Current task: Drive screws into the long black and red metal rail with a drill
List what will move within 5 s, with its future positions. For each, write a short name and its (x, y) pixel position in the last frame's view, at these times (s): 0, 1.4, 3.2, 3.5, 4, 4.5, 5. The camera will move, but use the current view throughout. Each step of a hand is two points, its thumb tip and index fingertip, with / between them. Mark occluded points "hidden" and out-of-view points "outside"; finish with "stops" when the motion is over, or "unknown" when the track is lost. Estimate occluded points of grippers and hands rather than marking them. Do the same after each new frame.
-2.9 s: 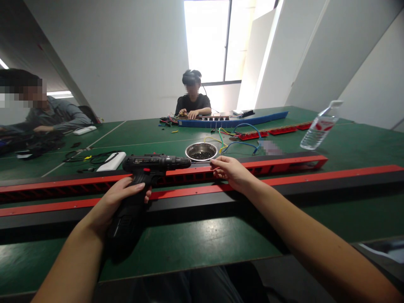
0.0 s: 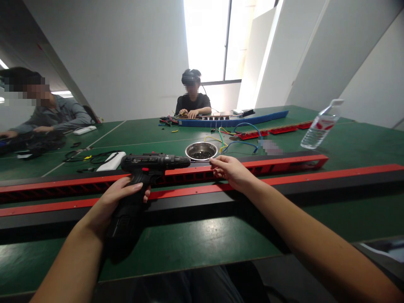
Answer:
black cordless drill: (140, 183) (141, 135) hidden (118, 157) (133, 170) (145, 181) (144, 181)
long black and red metal rail: (202, 200) (202, 200) (198, 199) (201, 199) (237, 192) (248, 193) (237, 195)
small black screw: (210, 162) (195, 189) (195, 192) hidden hidden hidden hidden
left hand: (146, 186)/(146, 184) (155, 134)/(141, 125) unknown
right hand: (209, 159)/(213, 165) (202, 197)/(193, 189) (197, 214)/(195, 193) (198, 215)/(200, 197) (235, 210)/(223, 184) (249, 206)/(237, 184) (223, 152)/(222, 166)

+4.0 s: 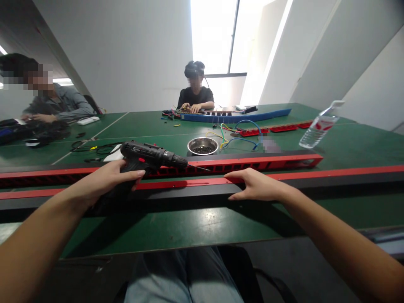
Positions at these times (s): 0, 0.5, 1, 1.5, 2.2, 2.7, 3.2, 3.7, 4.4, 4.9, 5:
black cordless drill: (141, 161) (152, 172) (150, 172) (146, 167) (144, 167) (144, 168) (144, 168) (144, 167) (145, 168) stops
long black and red metal rail: (235, 185) (244, 186) (233, 187) stops
right hand: (231, 200)/(222, 178) (244, 198)/(235, 178) (224, 148)/(223, 160) (210, 141)/(213, 147) (205, 147)/(205, 145) (200, 155)/(203, 152) unknown

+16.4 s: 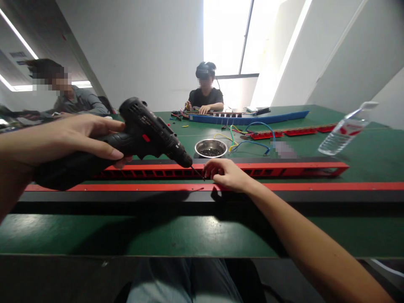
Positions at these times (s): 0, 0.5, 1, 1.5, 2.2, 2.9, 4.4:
black cordless drill: (123, 143) (146, 169) (147, 177) stops
small black screw: (204, 178) (222, 152) (217, 158) stops
left hand: (114, 142)/(126, 129) (154, 176)/(155, 171) (151, 182)/(156, 174) unknown
right hand: (214, 179)/(204, 175) (222, 152)/(222, 150) (218, 162)/(215, 159) (219, 160)/(217, 160) (218, 157)/(217, 159) stops

